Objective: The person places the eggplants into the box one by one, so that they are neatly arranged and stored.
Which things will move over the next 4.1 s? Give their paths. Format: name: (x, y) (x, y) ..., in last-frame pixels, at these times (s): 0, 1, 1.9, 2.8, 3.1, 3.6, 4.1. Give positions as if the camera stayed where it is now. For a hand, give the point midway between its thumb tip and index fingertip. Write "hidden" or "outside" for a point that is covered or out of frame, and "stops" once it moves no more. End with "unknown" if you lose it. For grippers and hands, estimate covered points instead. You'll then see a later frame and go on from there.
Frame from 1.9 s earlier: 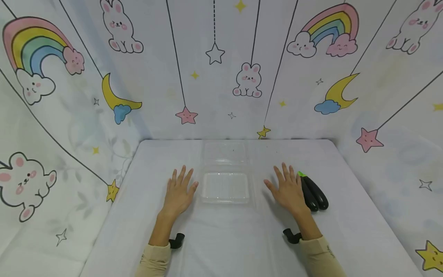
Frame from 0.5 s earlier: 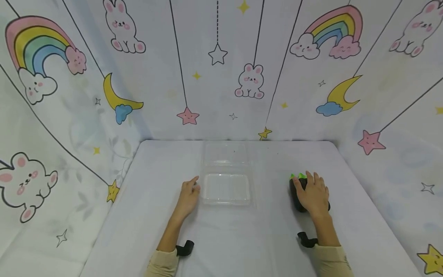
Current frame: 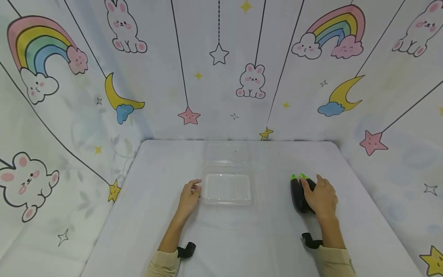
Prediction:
dark purple eggplant with green stem: (313, 185) (315, 189) (314, 188) (317, 186) (315, 180) (302, 171) (287, 168)
right hand: (313, 178) (323, 190) (321, 190) (325, 185) (323, 179) (312, 170) (297, 166)

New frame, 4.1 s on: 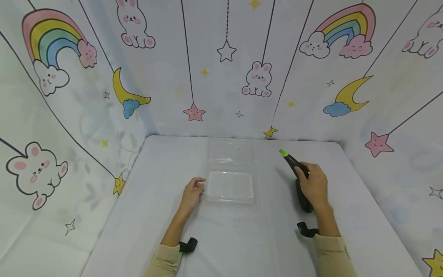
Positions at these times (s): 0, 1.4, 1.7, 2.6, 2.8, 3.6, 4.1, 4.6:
dark purple eggplant with green stem: (295, 165) (274, 162) (271, 163) (259, 162) (255, 162) (242, 165) (235, 167) (231, 171)
right hand: (301, 166) (280, 163) (277, 164) (264, 163) (260, 163) (248, 165) (239, 168) (235, 171)

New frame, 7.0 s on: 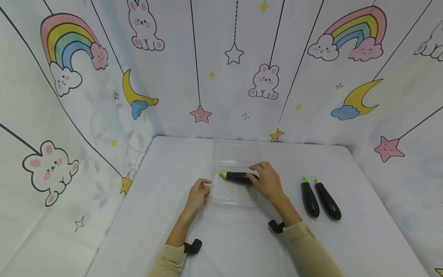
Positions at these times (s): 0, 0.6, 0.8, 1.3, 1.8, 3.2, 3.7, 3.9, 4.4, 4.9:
dark purple eggplant with green stem: (328, 201) (328, 201) (328, 201) (328, 201) (328, 201) (325, 200) (324, 200) (324, 199) (326, 193) (324, 185)
right hand: (250, 173) (269, 173) (276, 173) (292, 174) (311, 177) (330, 194) (328, 194) (329, 193) (330, 188) (328, 181)

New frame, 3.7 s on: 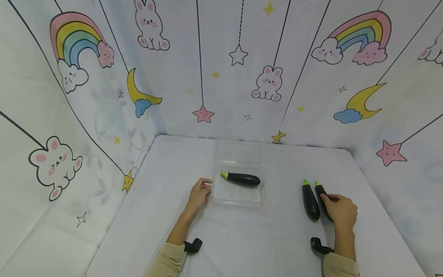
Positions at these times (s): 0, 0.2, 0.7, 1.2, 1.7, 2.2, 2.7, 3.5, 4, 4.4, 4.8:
dark purple eggplant with green stem: (325, 202) (326, 201) (327, 196) (326, 187) (320, 181) (310, 175) (294, 174) (284, 172) (278, 173) (273, 172) (270, 172)
right hand: (329, 196) (330, 196) (331, 191) (330, 184) (323, 179) (312, 176) (297, 175) (285, 174) (279, 176) (274, 175) (271, 174)

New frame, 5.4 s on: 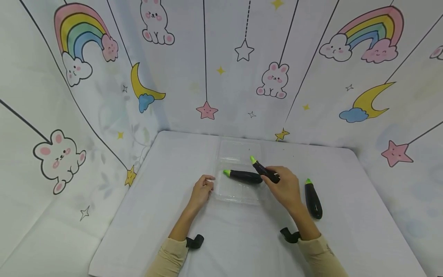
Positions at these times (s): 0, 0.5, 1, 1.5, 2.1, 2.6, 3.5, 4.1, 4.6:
dark purple eggplant with green stem: (266, 171) (258, 172) (249, 174) (241, 178) (240, 182) (241, 182) (241, 180) (242, 181) (245, 181)
right hand: (266, 173) (259, 175) (252, 177) (245, 181) (242, 185) (242, 184) (243, 182) (246, 182) (256, 178)

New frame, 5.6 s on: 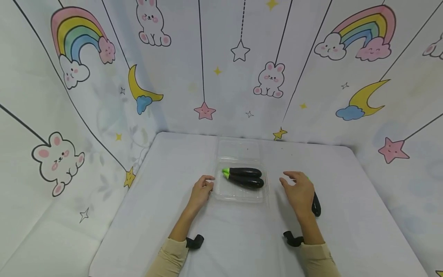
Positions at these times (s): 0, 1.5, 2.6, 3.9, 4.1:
dark purple eggplant with green stem: (316, 203) (311, 197) (310, 189) (298, 168) (294, 165)
right hand: (285, 176) (313, 190) (311, 185) (299, 169) (294, 167)

